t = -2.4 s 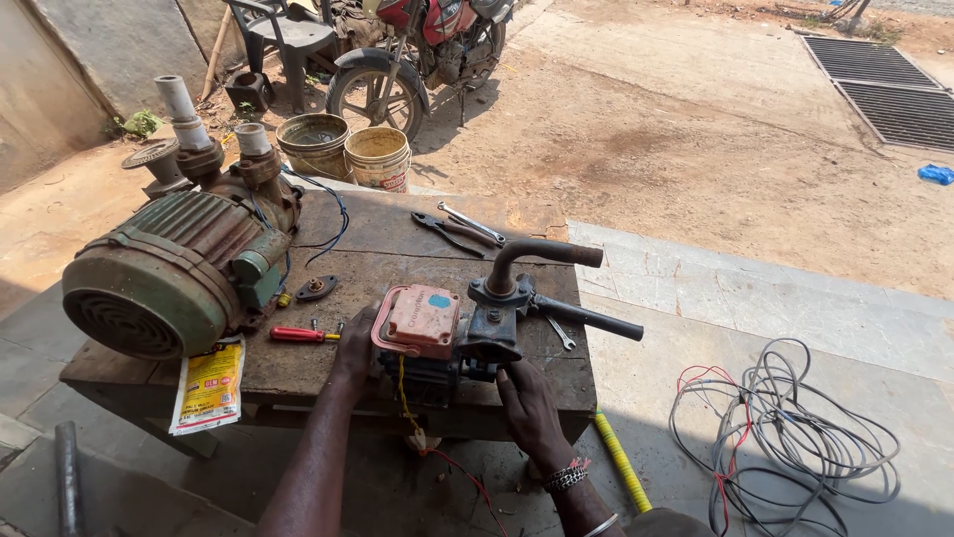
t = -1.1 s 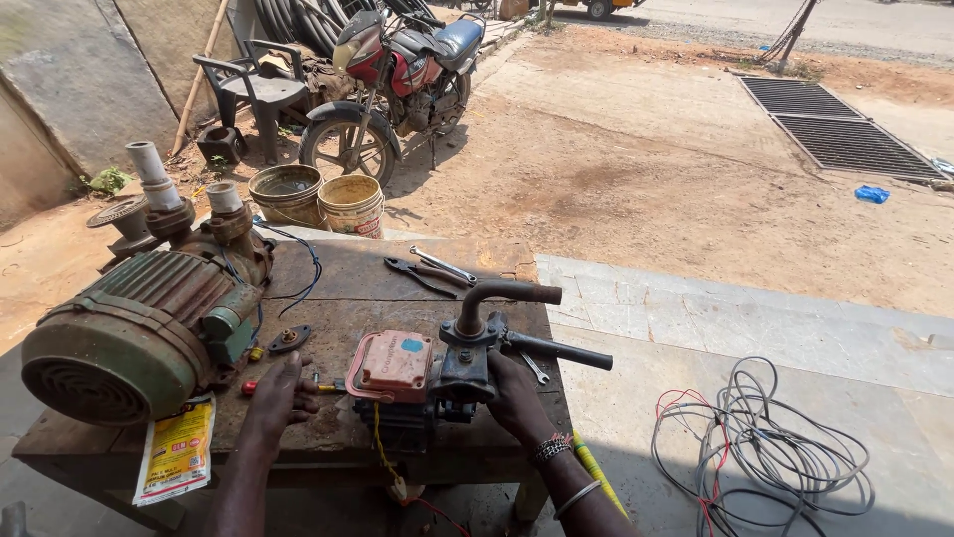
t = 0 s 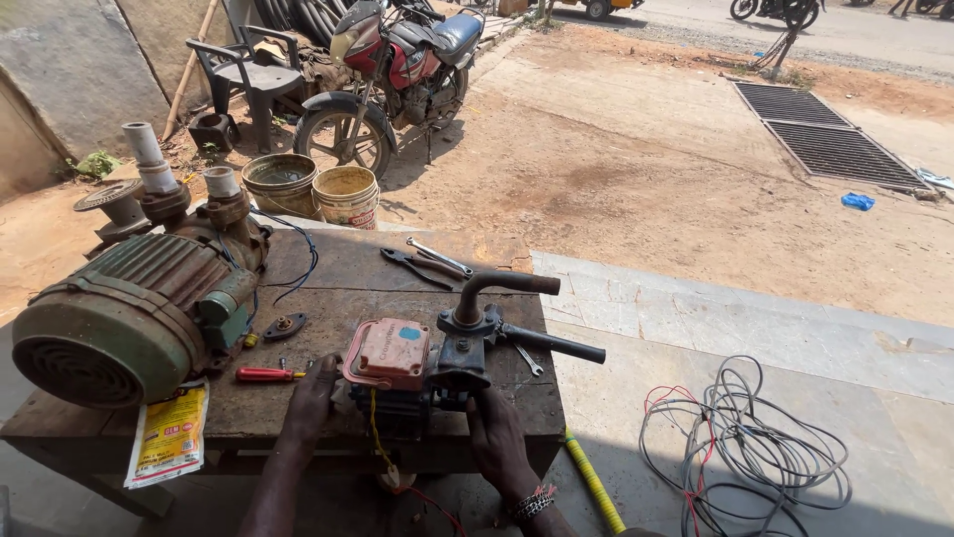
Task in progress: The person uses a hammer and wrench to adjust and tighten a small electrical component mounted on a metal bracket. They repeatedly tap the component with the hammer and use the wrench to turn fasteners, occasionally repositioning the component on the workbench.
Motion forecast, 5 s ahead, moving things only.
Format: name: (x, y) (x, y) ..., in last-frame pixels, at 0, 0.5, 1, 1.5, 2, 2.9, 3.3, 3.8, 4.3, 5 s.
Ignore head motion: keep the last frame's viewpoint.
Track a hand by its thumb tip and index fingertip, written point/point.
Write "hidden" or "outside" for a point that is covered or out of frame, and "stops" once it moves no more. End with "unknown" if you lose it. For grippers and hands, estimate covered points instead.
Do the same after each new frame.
small water pump with pink cover and bent pipe: (425, 367) (424, 364) (426, 366) (430, 367) (435, 364) (435, 363) (438, 361) stops
small open-ended wrench: (528, 359) (528, 359) (528, 359) (525, 356) (519, 374) (468, 425) (472, 417) (474, 415) (475, 416) (482, 409)
left hand: (328, 347)/(346, 351) (338, 337)/(349, 350) (342, 338)/(357, 335) (346, 336)/(357, 344) (353, 339)/(362, 344) (357, 340)/(361, 342) (358, 344)/(362, 347) stops
right hand: (470, 398)/(464, 380) (486, 394)/(489, 397) (474, 409)/(476, 404) (523, 368)/(528, 354) (523, 385)/(531, 378) (471, 444)/(483, 441) (480, 431)/(490, 434) (475, 426)/(484, 413) (487, 427)/(490, 425) (502, 416)/(497, 403)

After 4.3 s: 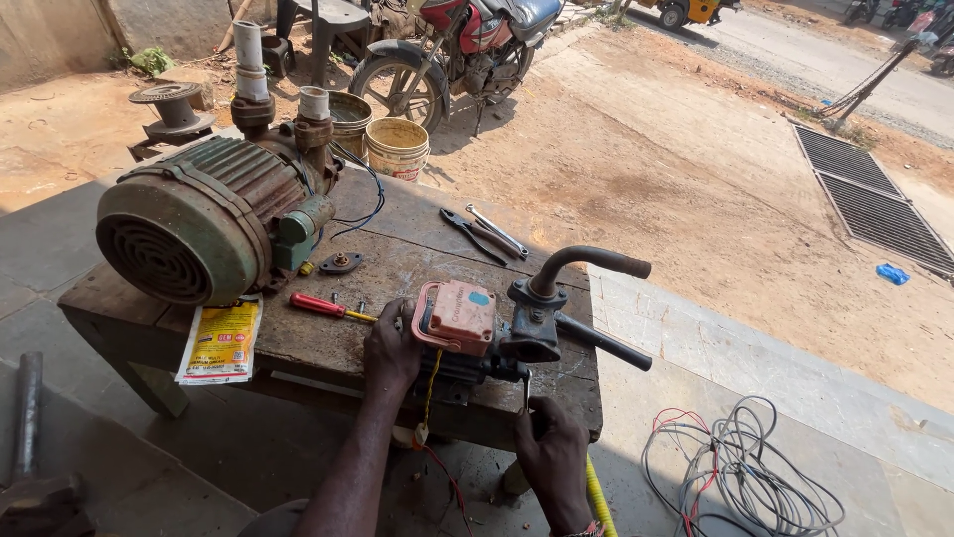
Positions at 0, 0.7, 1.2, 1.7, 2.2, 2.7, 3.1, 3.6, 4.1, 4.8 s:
small water pump with pink cover and bent pipe: (489, 333) (492, 335) (493, 334) (489, 332) (489, 332) (467, 335) (449, 339) (454, 339) (457, 337) (461, 335)
small open-ended wrench: (526, 395) (541, 391) (551, 380) (610, 385) (572, 339) (568, 349) (537, 326) (524, 330) (514, 333) (549, 330)
left hand: (413, 298)/(406, 303) (415, 302)/(408, 303) (415, 303)/(406, 303) (399, 323)/(404, 303) (401, 281)/(389, 281) (430, 296)/(420, 277) (409, 300)/(403, 279) (410, 304)/(405, 283) (414, 305)/(411, 284) (416, 298)/(376, 259)
right hand: (522, 409)/(524, 407) (543, 401)/(538, 388) (548, 377)/(541, 375) (611, 381)/(601, 370) (565, 339)/(555, 326) (564, 342)/(551, 339) (530, 315)/(523, 325) (501, 307)/(497, 314) (520, 314)/(507, 333) (539, 324)/(541, 324)

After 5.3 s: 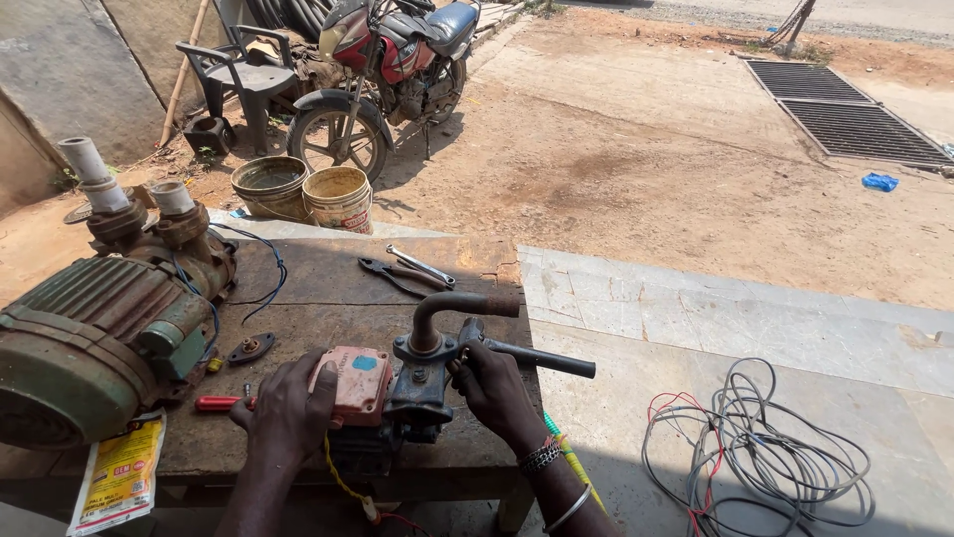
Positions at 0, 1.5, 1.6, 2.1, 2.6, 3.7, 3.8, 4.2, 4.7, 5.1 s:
small water pump with pink cover and bent pipe: (386, 392) (393, 398) (392, 397) (388, 398) (385, 400) (401, 394) (405, 391) (410, 390) stops
small open-ended wrench: (459, 358) (483, 348) (500, 362) (496, 354) (492, 345) (457, 460) (462, 463) (470, 460) stops
hammer with dark metal handle: (526, 355) (526, 355) (526, 355) (483, 303) (457, 299) stops
left hand: (330, 364)/(315, 348) (327, 373)/(333, 351) (328, 373)/(333, 350) (324, 372)/(329, 359) (323, 375)/(297, 340) (346, 365)/(343, 344) (349, 364)/(346, 344) (357, 357)/(354, 345) (359, 358)/(358, 346) (360, 358)/(362, 350)
right hand: (451, 362)/(458, 368) (492, 327)/(483, 341) (501, 341)/(501, 357) (435, 320)/(448, 315) (493, 347)/(489, 347) (444, 505)/(449, 489) (450, 500)/(456, 491) (459, 490)/(465, 482) (464, 472)/(464, 466) (463, 460)/(463, 457)

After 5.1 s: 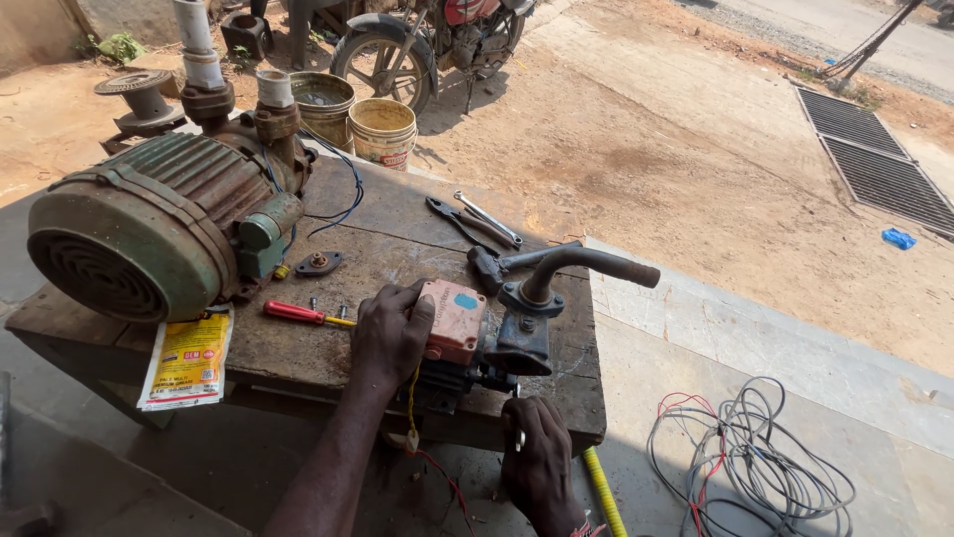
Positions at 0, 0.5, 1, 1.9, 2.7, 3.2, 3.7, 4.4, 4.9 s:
small open-ended wrench: (517, 413) (548, 393) (545, 428) (510, 406) (537, 361) hidden hidden hidden hidden
left hand: (431, 297)/(423, 289) (426, 293)/(414, 288) (417, 293)/(383, 269) (414, 299)/(400, 285) stops
right hand: (508, 415)/(509, 412) (538, 383)/(523, 387) (542, 424)/(536, 420) (503, 417)/(505, 404) (525, 373)/(540, 342) (539, 355)/(530, 349) (540, 362)/(532, 354) (536, 371)/(526, 353) (519, 345)/(518, 327)

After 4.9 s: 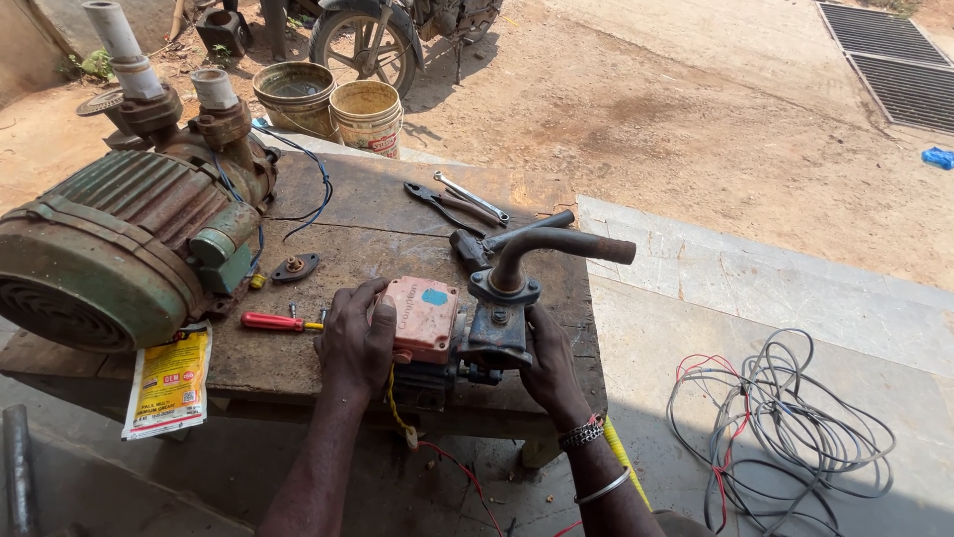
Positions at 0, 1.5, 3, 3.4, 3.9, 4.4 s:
small open-ended wrench: hidden (507, 383) (495, 396) (500, 393) (572, 377) hidden
left hand: (389, 297)/(379, 282) (391, 293)/(370, 267) (390, 292)/(381, 279) (389, 293)/(381, 280) (390, 287)/(383, 273) (423, 279)/(405, 274)
right hand: (512, 326)/(509, 307) (512, 409)/(510, 398) (486, 445)/(479, 439) (520, 419)/(516, 400) (565, 380)/(550, 383) (532, 296)/(519, 285)

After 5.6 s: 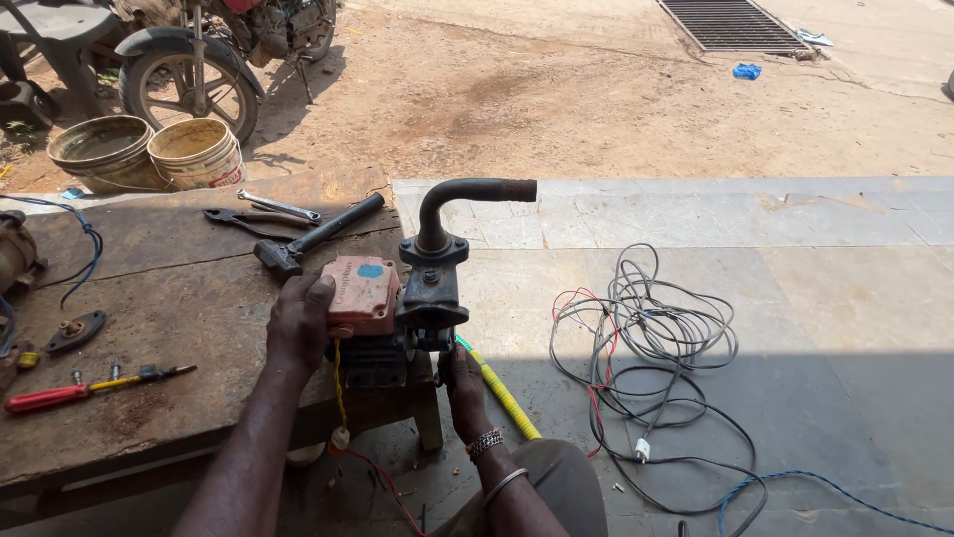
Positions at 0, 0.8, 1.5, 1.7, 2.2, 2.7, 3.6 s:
small water pump with pink cover and bent pipe: (396, 306) (409, 305) (431, 309) (423, 311) (399, 316) (392, 318) (407, 315)
small open-ended wrench: (443, 362) (461, 348) (498, 379) (490, 362) (460, 347) (458, 351) hidden
left hand: (331, 272)/(330, 265) (342, 272)/(344, 269) (363, 279)/(314, 239) (347, 282)/(296, 248) (322, 291)/(331, 275) (313, 295)/(324, 286) (326, 291)/(338, 271)
right hand: (459, 336)/(436, 353) (456, 332)/(445, 357) (503, 374)/(491, 402) (493, 357)/(481, 387) (457, 330)/(436, 329) (462, 341)/(438, 340) (468, 339)/(443, 352)

